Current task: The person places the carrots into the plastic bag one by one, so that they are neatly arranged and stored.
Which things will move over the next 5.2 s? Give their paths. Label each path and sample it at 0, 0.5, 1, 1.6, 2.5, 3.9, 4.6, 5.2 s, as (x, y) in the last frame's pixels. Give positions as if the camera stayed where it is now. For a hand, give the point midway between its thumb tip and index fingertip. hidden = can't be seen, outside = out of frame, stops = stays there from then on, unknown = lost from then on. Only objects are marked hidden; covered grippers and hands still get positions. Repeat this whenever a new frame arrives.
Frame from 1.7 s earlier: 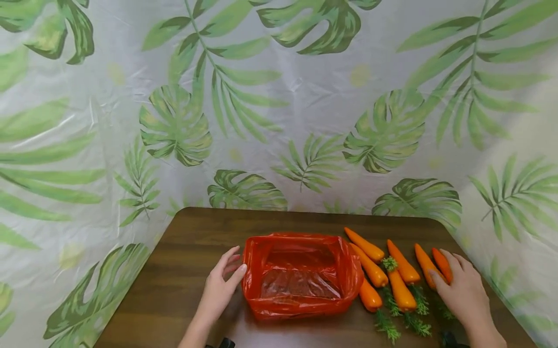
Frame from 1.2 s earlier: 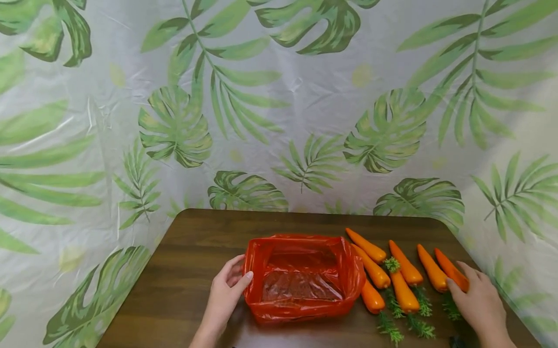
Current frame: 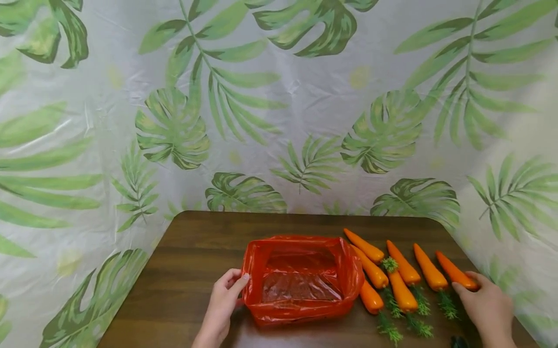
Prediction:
orange carrot with green top: (456, 273) (455, 262) (449, 250) (438, 238) (406, 226) (333, 227) (298, 245) (293, 259)
right hand: (459, 275) (461, 267) (456, 257) (446, 245) (415, 233) (347, 232) (314, 246) (308, 257)

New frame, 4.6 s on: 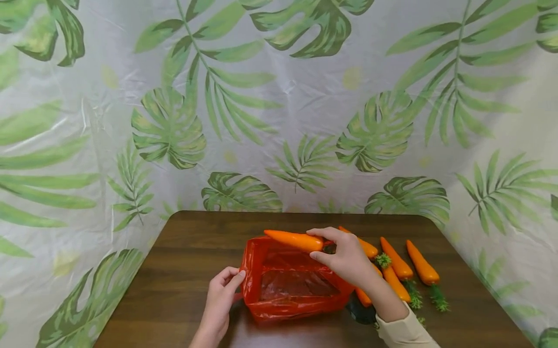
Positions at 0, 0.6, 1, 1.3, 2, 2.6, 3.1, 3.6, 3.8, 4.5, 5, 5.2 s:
orange carrot with green top: (296, 241) (290, 256) (288, 271) (285, 280) (285, 286) stops
right hand: (311, 243) (305, 254) (301, 268) (298, 276) (299, 276) (321, 256) (350, 254) (371, 258) (371, 261) (363, 276) (359, 283) (358, 284)

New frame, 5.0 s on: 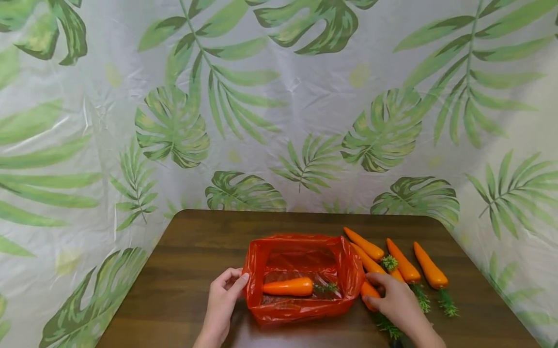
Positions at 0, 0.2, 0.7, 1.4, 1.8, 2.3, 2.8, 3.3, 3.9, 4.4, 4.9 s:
orange carrot with green top: (369, 293) (369, 290) (369, 289) (371, 284) (370, 282) (369, 275) (368, 271) (367, 257) (374, 252) (369, 248) (363, 243)
right hand: (364, 285) (363, 286) (364, 288) (367, 281) (367, 279) (368, 273) (370, 270) (372, 264) (379, 259) (377, 255) (370, 250)

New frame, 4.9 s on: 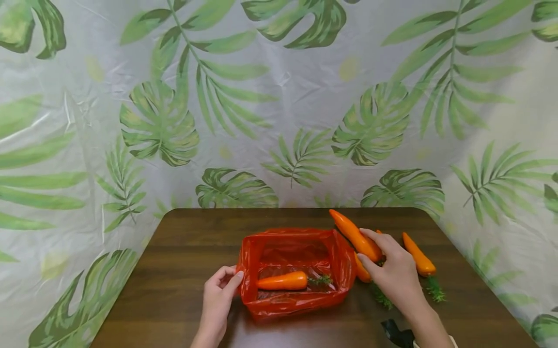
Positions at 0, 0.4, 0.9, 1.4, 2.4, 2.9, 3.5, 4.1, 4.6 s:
orange carrot with green top: (356, 236) (346, 231) (331, 229) (310, 233) (289, 259) (286, 274) (284, 286) stops
right hand: (362, 243) (353, 237) (338, 236) (319, 238) (299, 259) (295, 270) (294, 281) (295, 283) (295, 278)

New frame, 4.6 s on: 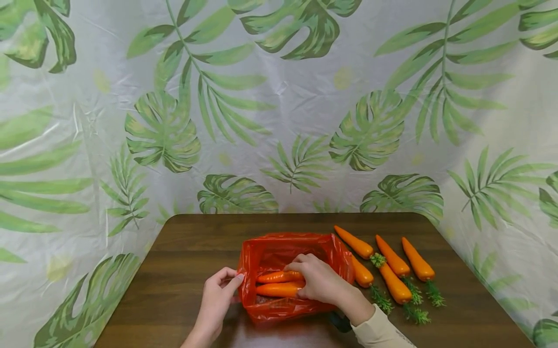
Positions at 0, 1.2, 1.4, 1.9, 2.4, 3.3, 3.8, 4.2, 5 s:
orange carrot with green top: (360, 272) (360, 272) (360, 272) (360, 272) (360, 272) (357, 270) (358, 269) (359, 263) (360, 259)
right hand: (293, 281) (316, 251) (329, 248) (354, 251) (362, 256) (356, 270) (359, 268) (362, 262) (366, 255)

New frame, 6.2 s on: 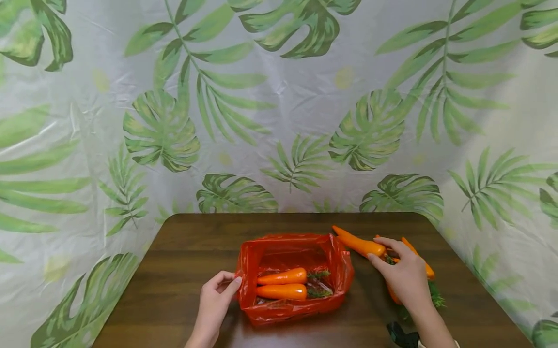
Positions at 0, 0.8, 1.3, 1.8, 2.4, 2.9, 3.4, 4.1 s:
orange carrot with green top: (363, 246) (356, 237) (335, 235) (317, 242) (298, 249) (286, 255) (280, 260) (279, 263)
right hand: (373, 245) (366, 236) (347, 235) (327, 239) (307, 245) (294, 250) (288, 252) (288, 256)

